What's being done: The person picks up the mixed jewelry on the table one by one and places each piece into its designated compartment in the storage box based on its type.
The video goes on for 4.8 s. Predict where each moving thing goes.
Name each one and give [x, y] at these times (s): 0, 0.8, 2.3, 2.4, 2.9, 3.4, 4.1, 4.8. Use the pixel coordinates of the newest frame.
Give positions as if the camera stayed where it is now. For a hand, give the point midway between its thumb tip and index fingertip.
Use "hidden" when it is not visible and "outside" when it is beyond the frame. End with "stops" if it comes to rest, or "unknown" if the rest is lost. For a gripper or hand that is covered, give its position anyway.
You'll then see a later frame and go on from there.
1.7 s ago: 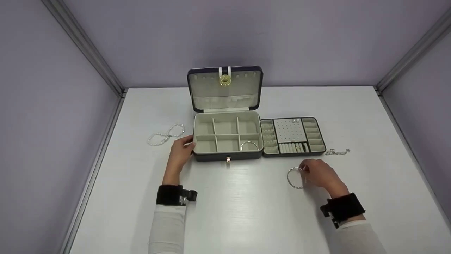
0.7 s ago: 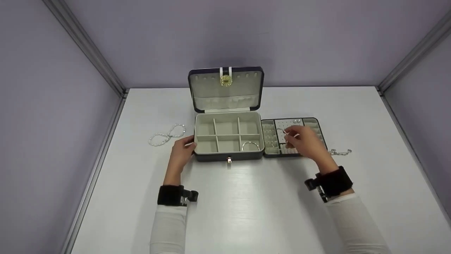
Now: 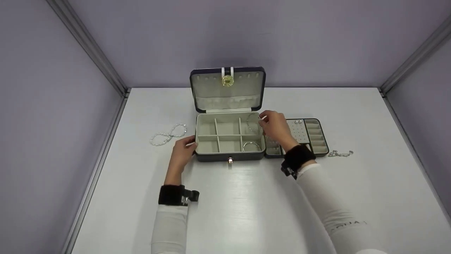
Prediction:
left hand: [198, 139] [198, 139] [198, 139] [198, 139] [198, 139] [198, 139] [198, 139] [176, 143]
right hand: [259, 119] [253, 123] [249, 133] [249, 133] [251, 134] [257, 126] [263, 135] [263, 135]

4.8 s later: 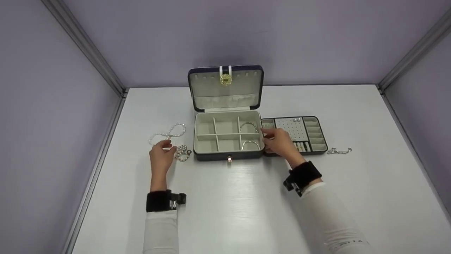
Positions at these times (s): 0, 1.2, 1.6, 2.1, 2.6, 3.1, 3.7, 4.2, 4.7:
pearl cluster bracelet: [183, 153] [183, 153] [183, 153] [176, 151] [172, 137] [197, 127] [222, 118] [227, 120] [227, 125]
left hand: [175, 143] [181, 150] [179, 151] [172, 144] [167, 130] [192, 118] [220, 108] [226, 111] [225, 118]

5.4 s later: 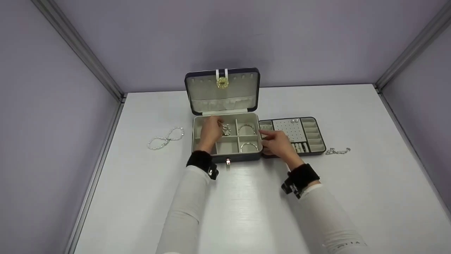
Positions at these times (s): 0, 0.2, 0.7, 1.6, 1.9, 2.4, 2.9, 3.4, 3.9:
left hand: [222, 123] [222, 124] [217, 126] [165, 137] [164, 142] [168, 140] [167, 142] [167, 144] [167, 146]

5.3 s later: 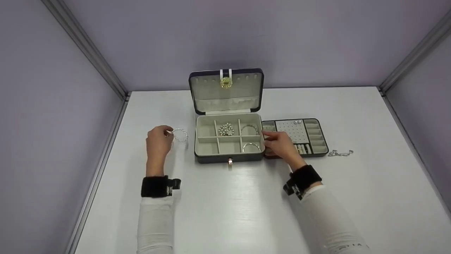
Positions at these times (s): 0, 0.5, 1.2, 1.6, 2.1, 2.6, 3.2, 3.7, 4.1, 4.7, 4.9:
white beaded double-loop bracelet: [179, 137] [195, 131] [227, 140] [230, 144] [229, 144] [225, 146] [232, 145] stops
left hand: [173, 131] [189, 125] [221, 136] [227, 139] [227, 141] [223, 142] [229, 139] [228, 141] [228, 146] stops

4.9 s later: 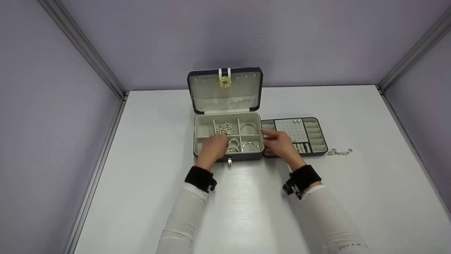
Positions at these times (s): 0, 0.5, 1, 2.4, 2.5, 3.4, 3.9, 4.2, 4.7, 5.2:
left hand: [224, 146] [224, 144] [209, 133] [197, 140] stops

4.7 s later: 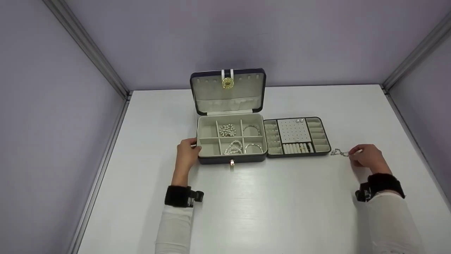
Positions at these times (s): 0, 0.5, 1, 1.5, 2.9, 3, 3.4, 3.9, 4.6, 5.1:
thin silver chain: [341, 152] [341, 152] [345, 148] [351, 151] [333, 150] [334, 150] [328, 143] [322, 142] [317, 141] [303, 137]
left hand: [201, 141] [201, 141] [201, 141] [201, 141] [203, 131] [207, 128] [218, 115] [222, 109] stops
right hand: [349, 155] [349, 155] [353, 144] [355, 137] [334, 140] [332, 138] [327, 133] [321, 133] [316, 132] [304, 128]

